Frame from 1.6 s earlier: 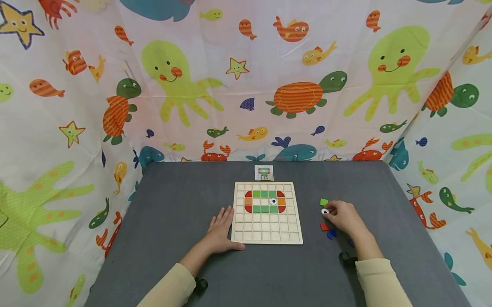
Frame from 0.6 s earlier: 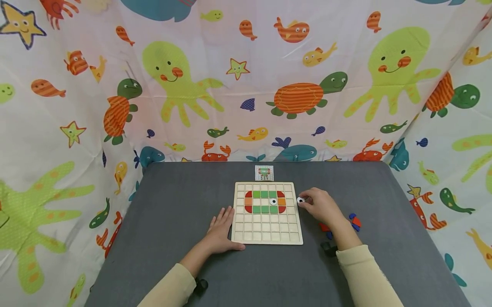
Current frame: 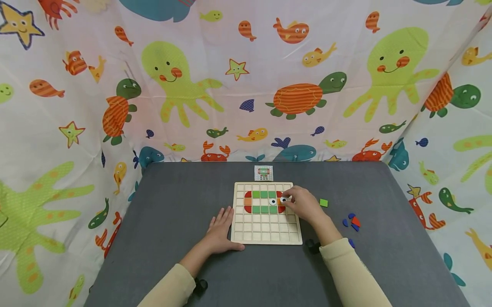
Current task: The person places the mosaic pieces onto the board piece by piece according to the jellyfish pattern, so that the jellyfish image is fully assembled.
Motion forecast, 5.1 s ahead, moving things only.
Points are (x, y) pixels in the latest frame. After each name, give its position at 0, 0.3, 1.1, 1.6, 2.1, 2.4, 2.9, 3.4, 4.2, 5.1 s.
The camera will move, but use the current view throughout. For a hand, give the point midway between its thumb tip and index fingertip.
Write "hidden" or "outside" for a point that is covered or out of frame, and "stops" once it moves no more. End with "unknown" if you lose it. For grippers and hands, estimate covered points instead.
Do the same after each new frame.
white eye tile: (284, 200) (277, 200) (262, 201) (257, 202) stops
right hand: (283, 200) (277, 200) (262, 201) (257, 202) (255, 202) (256, 201) (259, 198) (271, 195) (307, 196) (323, 203)

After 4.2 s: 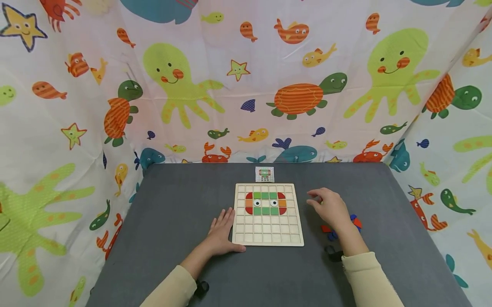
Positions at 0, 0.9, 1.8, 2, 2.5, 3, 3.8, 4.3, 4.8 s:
green square tile: hidden (325, 203) (319, 202) (314, 200) (305, 201) (291, 205) (270, 215) (266, 218) (266, 219)
right hand: (308, 197) (324, 204) (320, 202) (315, 201) (305, 202) (292, 205) (271, 216) (268, 219) (267, 219)

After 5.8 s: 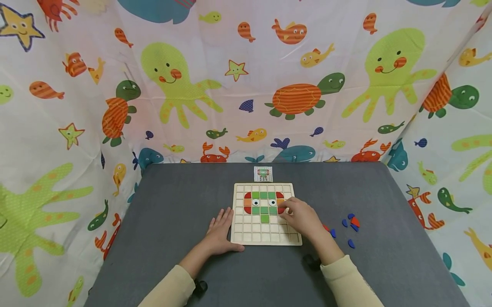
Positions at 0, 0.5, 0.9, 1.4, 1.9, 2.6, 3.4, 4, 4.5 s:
red quarter-circle tile: (326, 228) (325, 228) (324, 227) (323, 227) (323, 227) (316, 220) (315, 219) (305, 212) (292, 211)
right hand: (281, 211) (299, 213) (311, 219) (319, 226) (322, 228) (320, 223) (314, 220) (303, 214) (291, 212)

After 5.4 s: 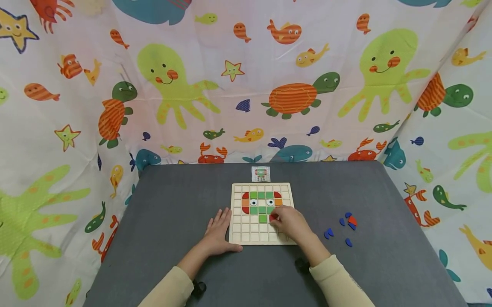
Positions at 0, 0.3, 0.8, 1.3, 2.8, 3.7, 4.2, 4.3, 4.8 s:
red quarter-circle tile: (352, 220) (352, 220) (352, 220) (352, 220) (352, 220) (358, 220) (363, 221) stops
right hand: (272, 220) (271, 220) (270, 219) (281, 213) (352, 217) (357, 220) (364, 218) stops

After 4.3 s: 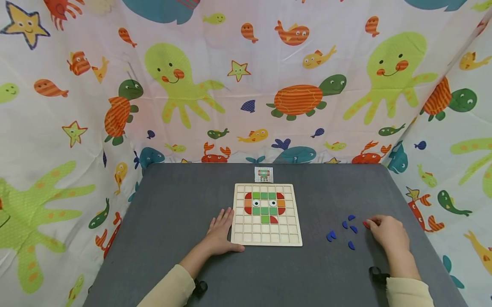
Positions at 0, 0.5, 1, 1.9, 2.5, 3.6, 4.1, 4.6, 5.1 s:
red quarter-circle tile: (367, 224) (368, 224) (368, 222) (344, 217) (324, 213) (283, 210) (278, 211) (273, 210) (272, 211)
right hand: (368, 221) (368, 225) (367, 224) (343, 218) (323, 215) (284, 212) (277, 213) (272, 212) (268, 213)

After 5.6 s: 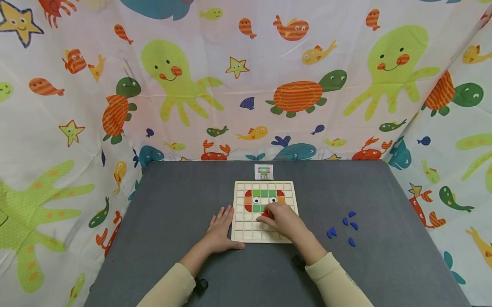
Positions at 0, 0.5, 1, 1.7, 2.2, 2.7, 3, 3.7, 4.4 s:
red quarter-circle tile: (266, 214) (252, 222) (250, 222) (257, 215) stops
right hand: (262, 217) (259, 216) (251, 223) (258, 217) (258, 218) (257, 218) (256, 217) (288, 205) (348, 212)

